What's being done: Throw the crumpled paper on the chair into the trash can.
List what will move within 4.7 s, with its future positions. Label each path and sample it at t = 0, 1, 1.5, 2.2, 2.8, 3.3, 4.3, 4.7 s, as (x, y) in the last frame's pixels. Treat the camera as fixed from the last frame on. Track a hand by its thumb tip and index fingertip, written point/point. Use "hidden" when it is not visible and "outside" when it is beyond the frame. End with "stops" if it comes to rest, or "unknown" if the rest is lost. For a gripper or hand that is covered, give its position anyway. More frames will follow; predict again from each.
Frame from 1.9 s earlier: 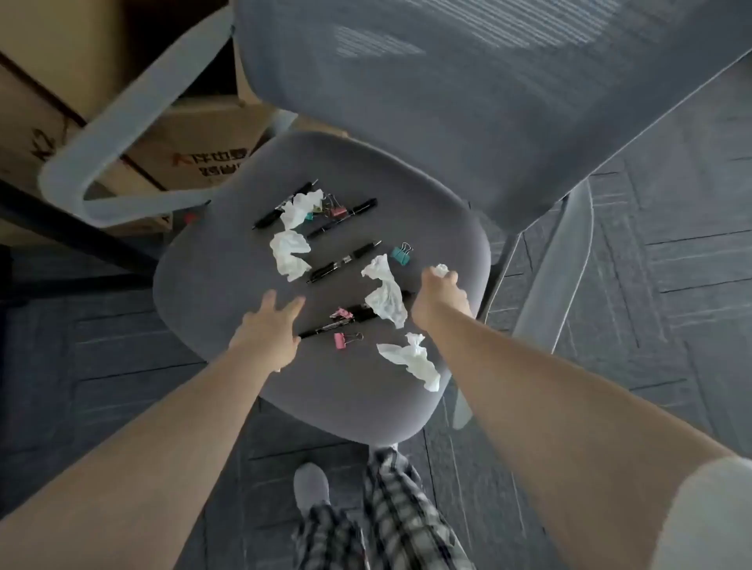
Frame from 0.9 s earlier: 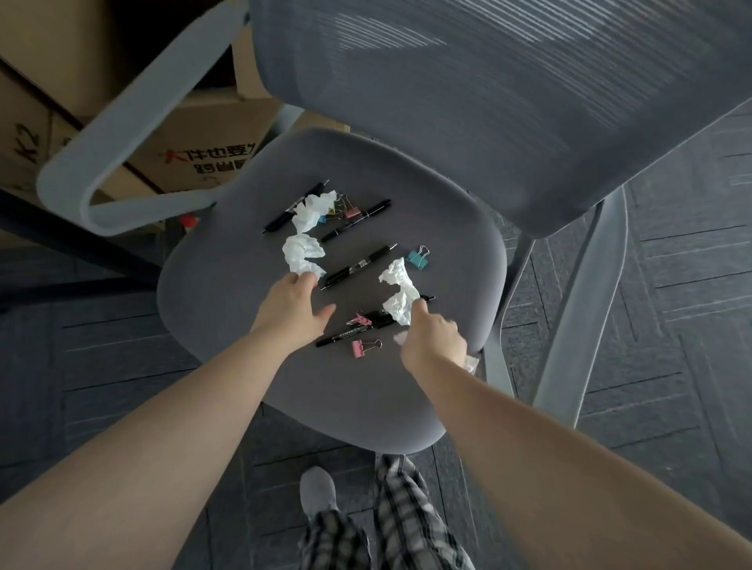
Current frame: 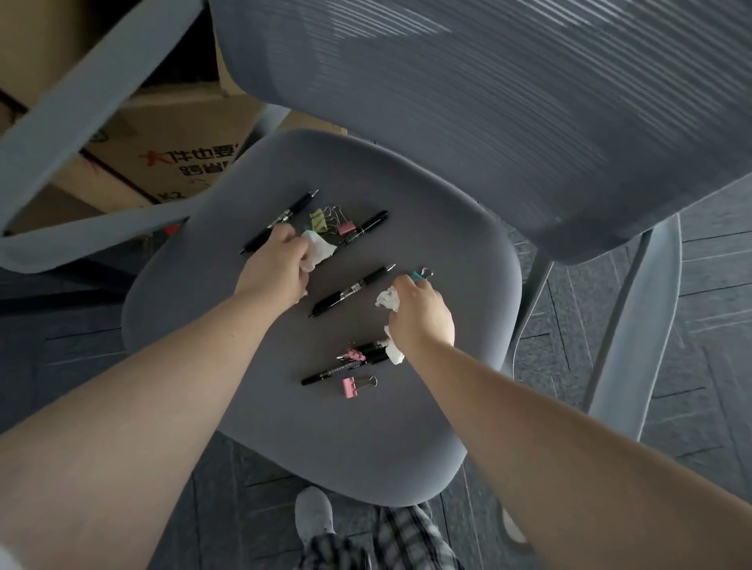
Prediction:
crumpled white tissue: (316, 248) (137, 464) outside outside outside outside hidden hidden
crumpled white tissue: (305, 267) (157, 512) outside outside outside outside hidden hidden
crumpled white tissue: (389, 301) (215, 390) outside outside outside outside hidden hidden
left hand: (294, 267)/(295, 262) (115, 492)/(117, 469) outside outside outside outside outside outside
right hand: (410, 313)/(399, 296) (229, 404)/(206, 388) outside outside outside outside outside outside

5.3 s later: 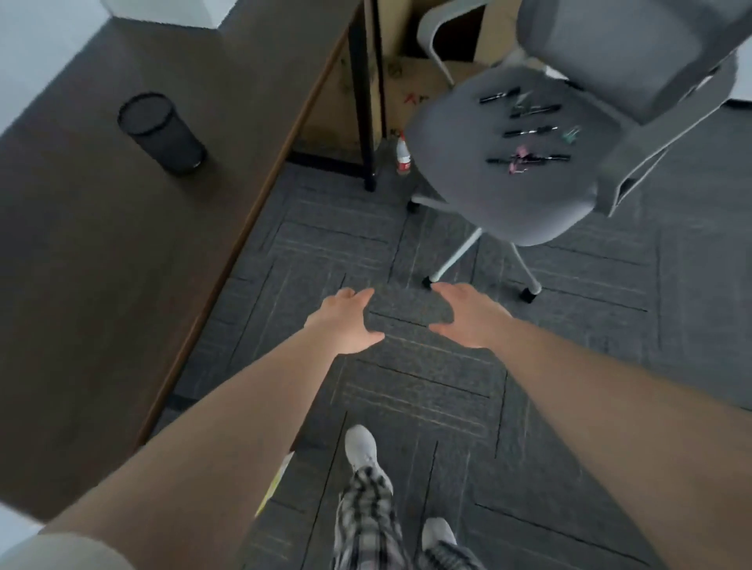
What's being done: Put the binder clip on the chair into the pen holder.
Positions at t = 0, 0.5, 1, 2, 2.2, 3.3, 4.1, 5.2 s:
pink binder clip: (516, 168) (516, 168) (516, 168) (521, 145) hidden hidden hidden (557, 145)
left hand: (383, 334)/(370, 285) (439, 166)/(443, 133) (481, 146)/(486, 131) (502, 110)/(506, 108) (514, 103)/(528, 92) (523, 116)/(541, 111) (522, 116)/(524, 114) (515, 112)/(514, 110)
right hand: (428, 325)/(432, 281) (513, 179)/(525, 149) (522, 164)/(524, 148) (536, 149)/(522, 147) (555, 132)/(547, 126) (565, 130)/(572, 123) (569, 133)/(568, 131) (576, 133)/(578, 128)

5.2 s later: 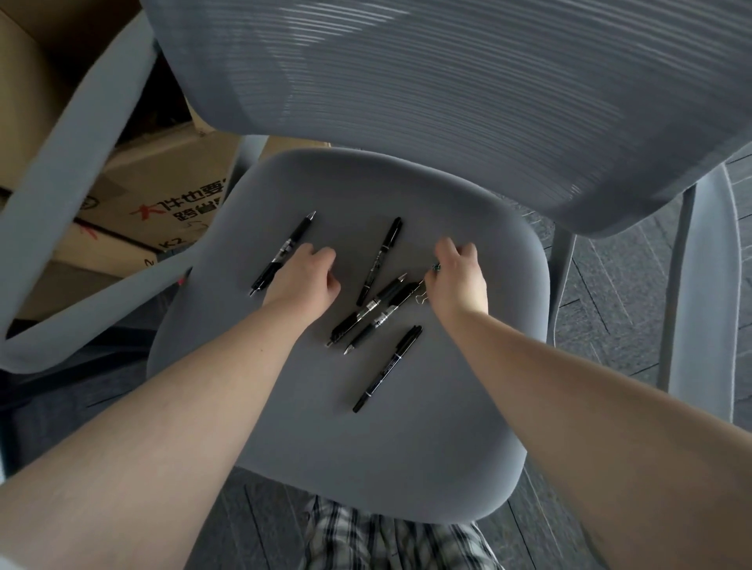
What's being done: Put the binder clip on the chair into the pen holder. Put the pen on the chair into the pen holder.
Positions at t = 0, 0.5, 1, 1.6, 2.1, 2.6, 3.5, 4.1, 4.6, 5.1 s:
teal binder clip: (435, 270) (430, 251) outside hidden hidden hidden hidden hidden hidden hidden
pink binder clip: (422, 296) (423, 293) outside hidden hidden hidden hidden hidden hidden hidden
left hand: (326, 278)/(322, 274) (276, 271)/(266, 271) outside unknown
right hand: (442, 273)/(441, 265) (438, 251)/(436, 251) outside unknown

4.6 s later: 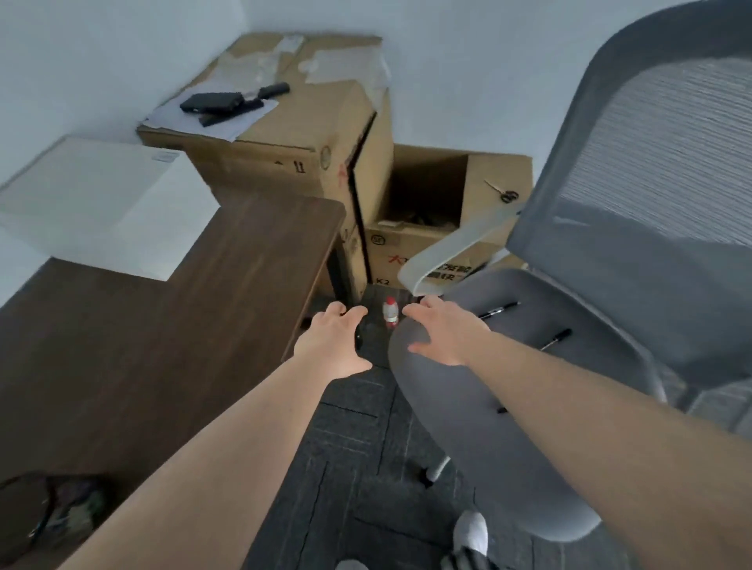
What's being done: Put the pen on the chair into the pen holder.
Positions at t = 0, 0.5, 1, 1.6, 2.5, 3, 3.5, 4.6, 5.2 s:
black click pen: (498, 310) (498, 310) (498, 310) (516, 304) (550, 332) (534, 318) (483, 285) outside outside
black capped pen: (556, 340) (556, 340) (556, 340) (556, 340) (556, 330) (548, 319) (498, 288) outside outside
black click pen: hidden (534, 365) (534, 365) (534, 365) (563, 364) (570, 351) (524, 309) outside outside
black click pen: hidden (550, 368) (550, 368) (550, 368) (570, 362) (580, 348) (533, 305) outside outside
black capped pen: (519, 410) (519, 410) (519, 410) (523, 427) (518, 405) hidden hidden (49, 477) (58, 502)
left hand: (370, 361)/(364, 306) (485, 388)/(488, 343) (511, 340)/(512, 310) (504, 329)/(516, 299) (535, 341)/(531, 333) (517, 328)/(519, 324) (485, 304)/(473, 304) outside outside
right hand: (408, 344)/(403, 306) (546, 397)/(537, 363) (582, 401)/(586, 400) (550, 401)/(566, 381) (548, 367)/(558, 376) (567, 363)/(573, 362) (522, 318)/(527, 321) outside outside

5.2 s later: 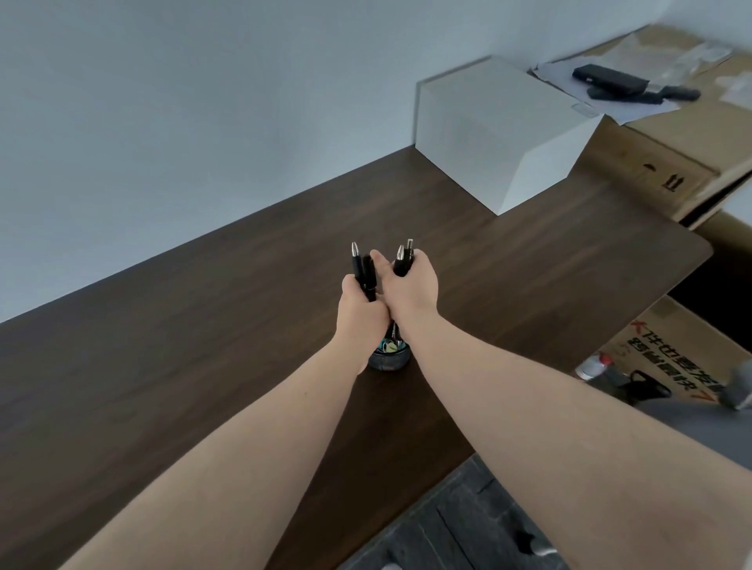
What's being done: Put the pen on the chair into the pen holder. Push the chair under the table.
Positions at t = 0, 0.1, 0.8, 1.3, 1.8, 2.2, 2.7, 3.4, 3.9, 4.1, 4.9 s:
black click pen: (358, 268) (361, 267) (366, 285) (369, 298) stops
gray mesh office chair: (705, 429) (705, 429) (705, 429) (705, 429) (705, 429) (705, 429) outside outside outside outside outside
left hand: (381, 298)/(377, 285) (381, 292)/(374, 283) (398, 302)/(380, 252) (511, 347)/(491, 273) outside outside outside outside outside outside outside
right hand: (375, 250)/(393, 268) (377, 258)/(396, 272) (383, 277)/(411, 242) (545, 331)/(571, 282) outside outside outside outside outside outside outside

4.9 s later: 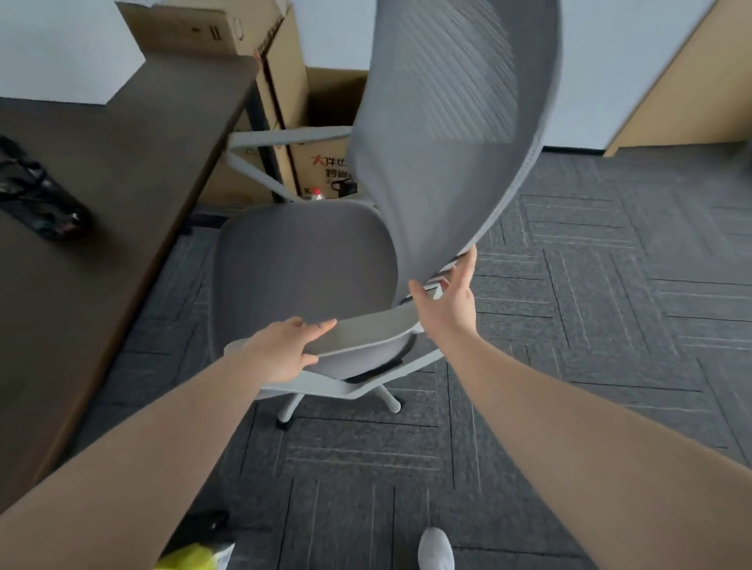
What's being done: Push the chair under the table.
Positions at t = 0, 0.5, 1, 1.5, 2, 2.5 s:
gray mesh office chair: (305, 280) (268, 296) (212, 313) (201, 312) stops
left hand: (318, 351)/(335, 313) (257, 368)/(285, 332) (190, 392)/(225, 356) (190, 397)/(222, 351) (198, 402)/(228, 345) (180, 421)/(219, 347)
right hand: (416, 281)/(475, 242) (356, 321)/(432, 289) (289, 362)/(371, 325) (297, 372)/(369, 322) (293, 390)/(365, 319) (307, 404)/(367, 315)

